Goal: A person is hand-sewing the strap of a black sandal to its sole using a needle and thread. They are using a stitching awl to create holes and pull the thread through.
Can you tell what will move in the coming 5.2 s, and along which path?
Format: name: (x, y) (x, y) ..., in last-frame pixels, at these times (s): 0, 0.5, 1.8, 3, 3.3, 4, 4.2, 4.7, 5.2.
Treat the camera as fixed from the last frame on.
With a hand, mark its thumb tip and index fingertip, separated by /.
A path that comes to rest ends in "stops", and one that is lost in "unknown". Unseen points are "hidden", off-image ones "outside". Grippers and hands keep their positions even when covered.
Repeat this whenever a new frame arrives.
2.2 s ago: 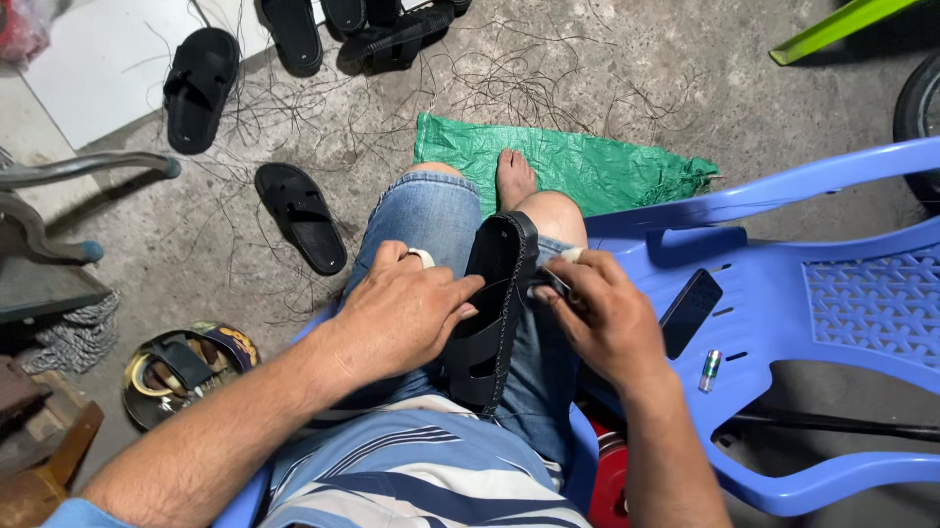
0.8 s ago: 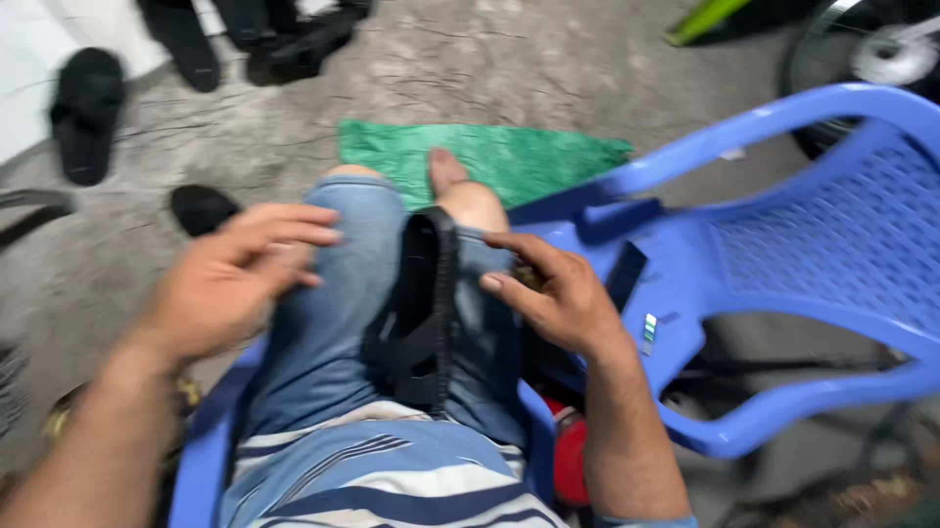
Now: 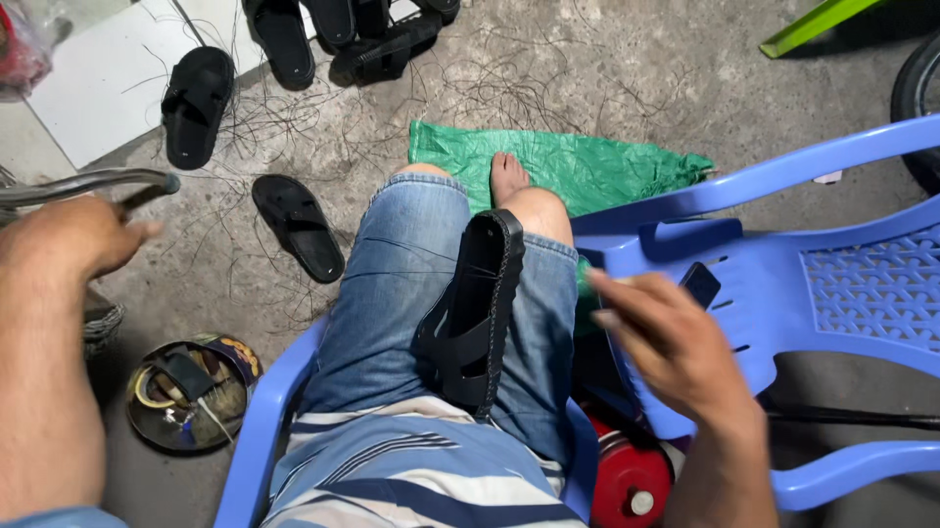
stitching awl: (566, 273) (547, 265) (535, 257) (544, 259) (544, 259) (535, 261) (541, 263) (539, 261) (575, 279)
dark sewing thread: (397, 252) hidden hidden hidden hidden hidden hidden (506, 254) (526, 270)
left hand: (167, 230)/(118, 254) (491, 298)/(493, 277) (502, 289)/(521, 280) (493, 293)/(498, 265) (495, 284)/(502, 278) (488, 296)/(499, 294) (507, 282)/(524, 271) (494, 276)/(525, 247) (493, 285)/(513, 241)
right hand: (604, 332)/(590, 282) (542, 294)/(515, 279) (532, 293)/(512, 269) (548, 296)/(516, 274) (551, 294)/(514, 274) (531, 294)/(512, 273) (529, 294)/(517, 276) (532, 298)/(514, 270) (536, 281)/(535, 276)

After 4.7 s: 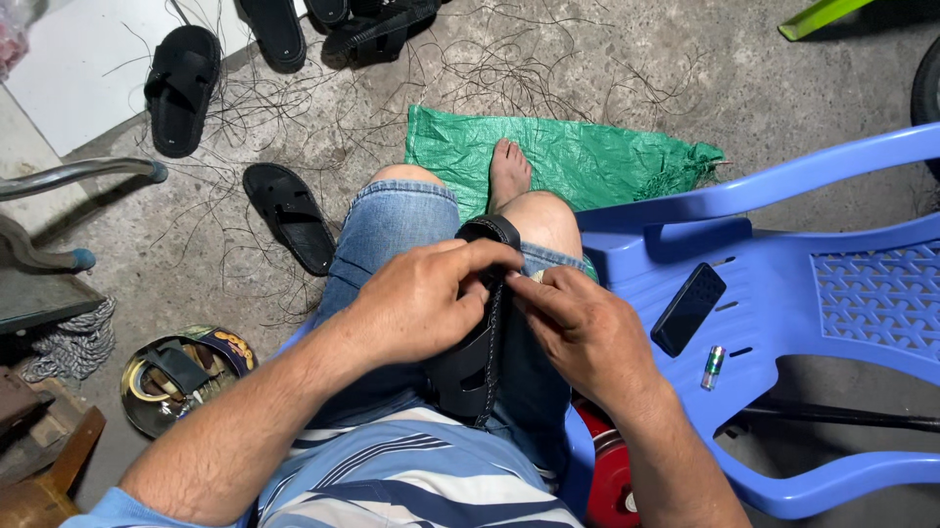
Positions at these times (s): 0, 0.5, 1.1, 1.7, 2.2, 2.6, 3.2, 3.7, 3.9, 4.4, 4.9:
black slide sandal: (473, 326) (473, 330) (472, 336) (465, 336) (469, 329) (469, 329) (476, 351) (476, 322) (479, 333) (476, 335) (473, 344)
stitching awl: (535, 277) (572, 297) (559, 298) (502, 303) (536, 298) (557, 295) (568, 290) (562, 294) (572, 304) (573, 308) (554, 281)
dark sewing thread: (499, 273) (520, 286) (512, 287) (470, 298) (543, 281) (468, 294) (481, 308) (506, 300) (516, 297) (374, 222) hidden
left hand: (486, 297)/(520, 265) (484, 307)/(506, 260) (507, 301)/(513, 286) (460, 333)/(470, 293) (423, 270)/(442, 258) (434, 321)/(421, 329) (442, 344)/(462, 356) (482, 290)/(493, 267) (492, 306)/(498, 270) (61, 200)/(33, 192) (496, 323)/(496, 282)
right hand: (527, 315)/(508, 287) (531, 298)/(531, 292) (516, 302)/(519, 287) (485, 316)/(478, 297) outside (525, 302)/(525, 279) (533, 293)/(533, 292) (525, 300)/(527, 297) (535, 315)/(537, 311) (568, 332)/(552, 289) (544, 321)/(521, 287)

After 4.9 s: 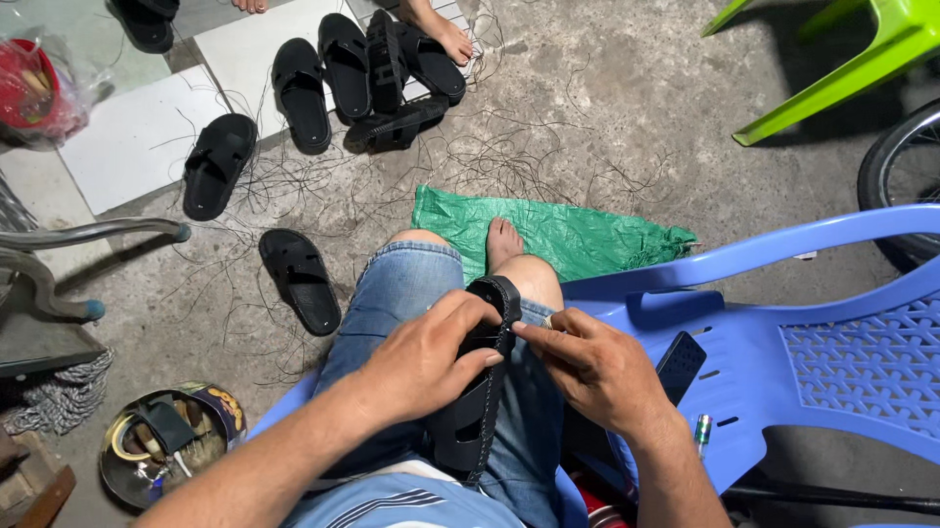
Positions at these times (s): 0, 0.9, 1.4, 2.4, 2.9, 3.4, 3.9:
stitching awl: (546, 330) hidden hidden (577, 351) (545, 359) (550, 352) (553, 346)
dark sewing thread: hidden hidden hidden (529, 335) (470, 339) (479, 320) (480, 334)
left hand: (496, 365)/(496, 329) (495, 346)/(494, 339) (510, 349)/(525, 346) (481, 359)/(497, 297) (448, 368)/(459, 300) (451, 316)/(458, 303) (445, 362)/(447, 367)
right hand: (538, 367)/(518, 334) (515, 343)/(507, 326) (530, 362)/(520, 325) (540, 350)/(537, 343) (511, 359)/(498, 345) (842, 288)/(878, 283) (523, 345)/(522, 337)

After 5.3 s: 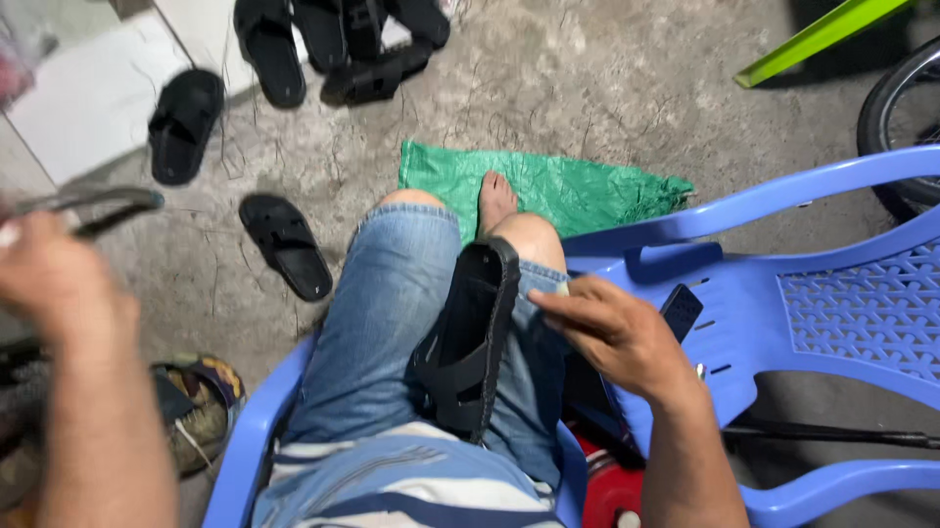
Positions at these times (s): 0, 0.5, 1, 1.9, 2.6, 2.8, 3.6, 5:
stitching awl: (560, 298) (544, 282) hidden hidden (582, 296) (588, 289) (540, 327) (557, 284)
dark sewing thread: hidden hidden hidden hidden (524, 288) (538, 279) (470, 292) (490, 293)
left hand: (63, 222)/(70, 199) (497, 315)/(497, 294) (502, 302)/(510, 292) (507, 288)/(518, 274) (493, 303)/(520, 264) (499, 316)/(515, 266) (454, 324)/(459, 240) (431, 338)/(450, 336)
right hand: (555, 337)/(534, 306) (541, 308)/(515, 293) (540, 306)/(519, 294) (534, 307)/(521, 285) (536, 303)/(533, 296) (559, 291)/(548, 273) (503, 332)/(487, 333) (529, 288)/(528, 280)

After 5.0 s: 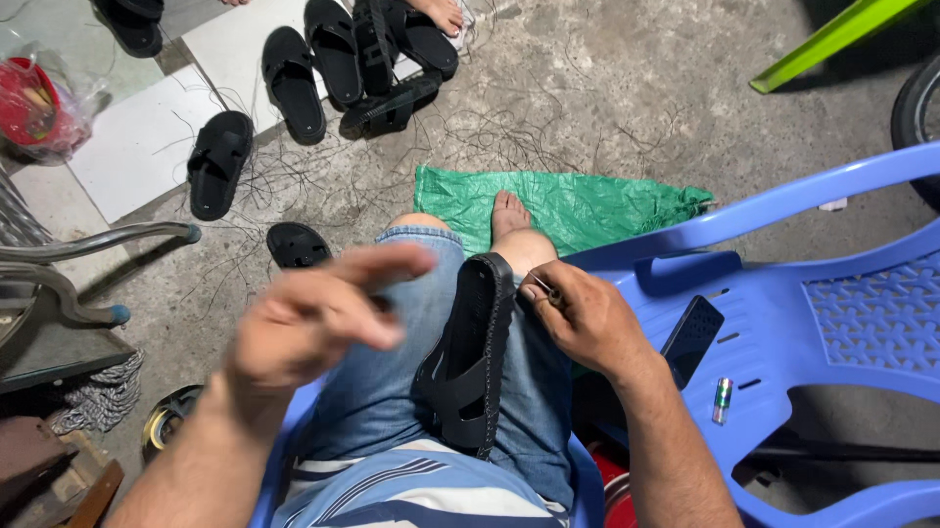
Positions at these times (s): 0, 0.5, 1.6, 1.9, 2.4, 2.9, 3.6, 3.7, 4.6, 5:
stitching awl: (551, 293) (568, 314) (622, 277) (546, 282) (558, 278) (540, 277) (525, 278) (522, 278) (524, 287) (568, 289)
dark sewing thread: (477, 304) (516, 308) (463, 295) (464, 289) (472, 306) (487, 293) hidden hidden (497, 284) (532, 281)
left hand: (412, 347)/(429, 345) (483, 318)/(487, 288) (65, 231)/(44, 216) (381, 290)/(416, 265) (430, 323)/(440, 316) (467, 319)/(480, 301) (496, 308)/(501, 295) (494, 307)/(498, 294) (489, 297)/(496, 268) (480, 296)/(517, 280)
right hand: (523, 299)/(522, 291) (534, 309)/(528, 309) (617, 302)/(602, 267) (556, 323)/(525, 296) (564, 315)/(536, 294) (546, 310)/(518, 297) (537, 307)/(514, 295) (531, 308)/(508, 293) (526, 310)/(512, 290) (596, 323)/(562, 292)

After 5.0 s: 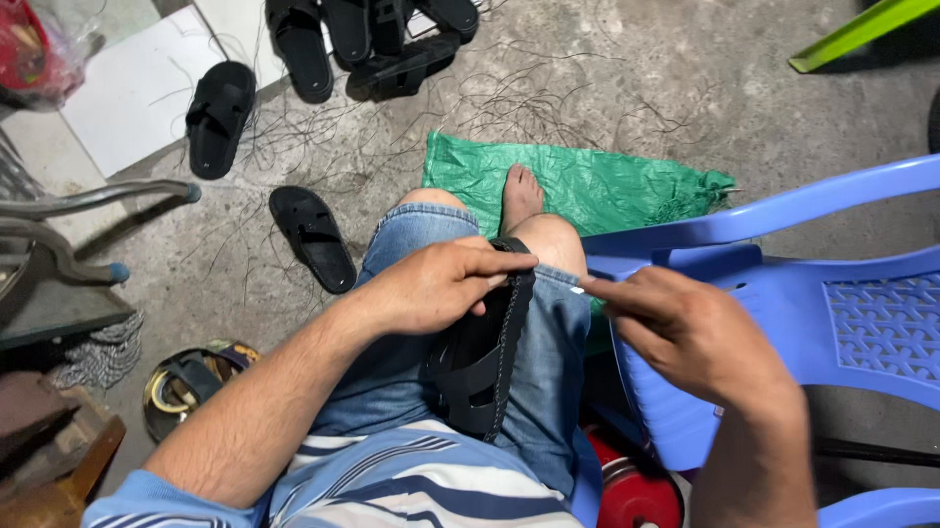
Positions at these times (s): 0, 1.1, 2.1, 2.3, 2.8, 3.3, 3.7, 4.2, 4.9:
stitching awl: (593, 292) (562, 273) (550, 286) (539, 285) (607, 307) (581, 303) (598, 290) (511, 305) (607, 267)
dark sewing thread: (555, 280) hidden hidden (515, 275) (555, 282) (542, 294) (542, 279) (495, 299) (485, 291)
left hand: (499, 292)/(538, 277) (511, 313)/(513, 295) (515, 300)/(528, 290) (505, 290)/(517, 261) (503, 296)/(533, 271) (529, 306)/(539, 281) (520, 291)/(526, 277) (482, 313)/(486, 273) (453, 322)/(460, 317)
right hand: (621, 330)/(587, 294) (563, 310)/(535, 295) (549, 313)/(532, 294) (545, 311)/(534, 291) (577, 330)/(564, 290) (546, 315)/(557, 315) (555, 289)/(553, 284) (512, 318)/(503, 305) (607, 290)/(608, 255)

